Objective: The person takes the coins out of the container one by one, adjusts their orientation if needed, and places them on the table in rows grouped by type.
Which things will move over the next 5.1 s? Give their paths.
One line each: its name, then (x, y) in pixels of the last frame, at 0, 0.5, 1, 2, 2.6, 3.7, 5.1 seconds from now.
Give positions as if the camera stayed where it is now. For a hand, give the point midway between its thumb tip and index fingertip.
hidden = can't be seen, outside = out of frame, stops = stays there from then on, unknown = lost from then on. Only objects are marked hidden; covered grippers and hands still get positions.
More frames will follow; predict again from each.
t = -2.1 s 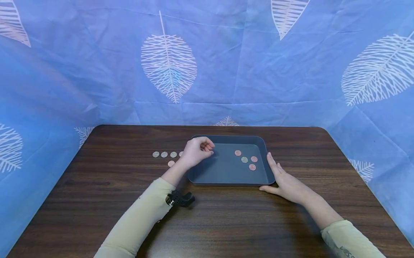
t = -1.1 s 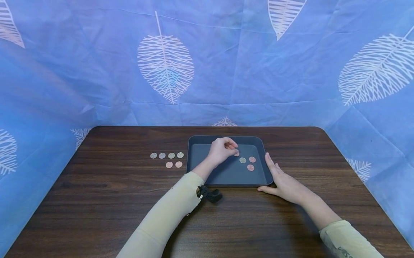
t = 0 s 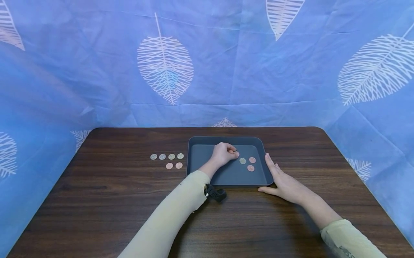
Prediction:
copper coin: (237, 155) (237, 156) (236, 156) (220, 148) (184, 150) (161, 163) (160, 166)
left hand: (243, 152) (242, 156) (241, 156) (227, 147) (191, 150) (167, 163) (164, 163)

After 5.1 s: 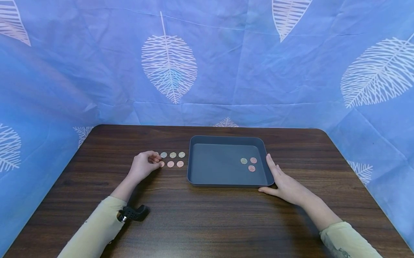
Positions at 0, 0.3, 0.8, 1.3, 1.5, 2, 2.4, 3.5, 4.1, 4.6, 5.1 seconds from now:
left hand: (166, 161) (169, 157) (183, 150) (205, 149) (214, 149) (236, 156) (245, 156) (252, 160) stops

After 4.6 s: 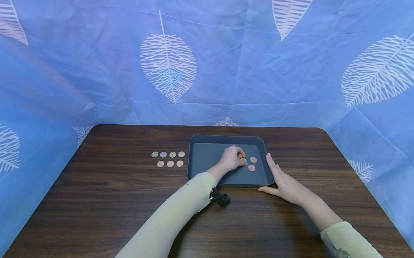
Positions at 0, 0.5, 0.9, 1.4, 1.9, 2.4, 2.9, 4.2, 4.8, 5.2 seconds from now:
pale gold coin: (243, 160) (243, 160) (244, 159) (243, 156) (210, 144) (158, 144) (145, 149) (145, 153) stops
left hand: (251, 161) (251, 161) (252, 161) (249, 156) (216, 144) (165, 142) (151, 147) (150, 151) (159, 144) (192, 137)

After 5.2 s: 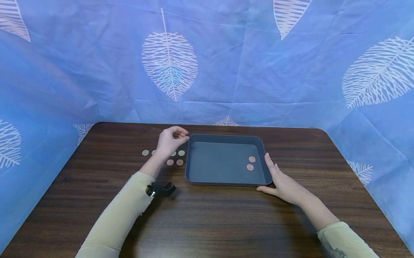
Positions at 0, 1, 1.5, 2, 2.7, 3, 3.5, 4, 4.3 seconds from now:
copper coin: (250, 167) (250, 167) (250, 167) (250, 167) (250, 168) (250, 167) (249, 162) (235, 153) (222, 151)
left hand: (192, 136) (247, 150) (257, 156) (257, 163) (257, 168) (255, 167) (255, 162) (241, 152) (229, 149)

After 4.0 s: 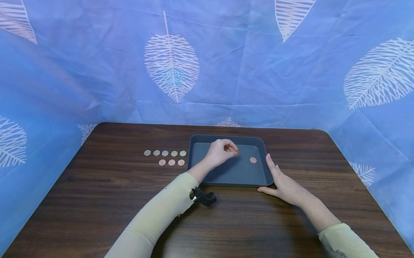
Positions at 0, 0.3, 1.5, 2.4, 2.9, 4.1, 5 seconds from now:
copper coin: (236, 153) (223, 151) (174, 151) (154, 158) (153, 161) stops
left hand: (242, 152) (230, 150) (179, 148) (159, 156) (157, 159) (164, 150) (223, 146)

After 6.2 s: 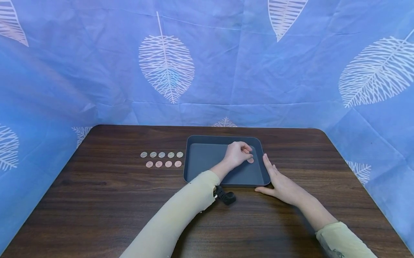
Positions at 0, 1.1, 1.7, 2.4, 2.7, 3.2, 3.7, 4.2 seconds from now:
copper coin: (250, 160) (250, 161) (247, 159) (226, 153) (213, 152) (190, 151) (170, 154) (150, 158)
left hand: (256, 154) (256, 161) (254, 157) (233, 151) (220, 150) (196, 149) (175, 152) (156, 154)

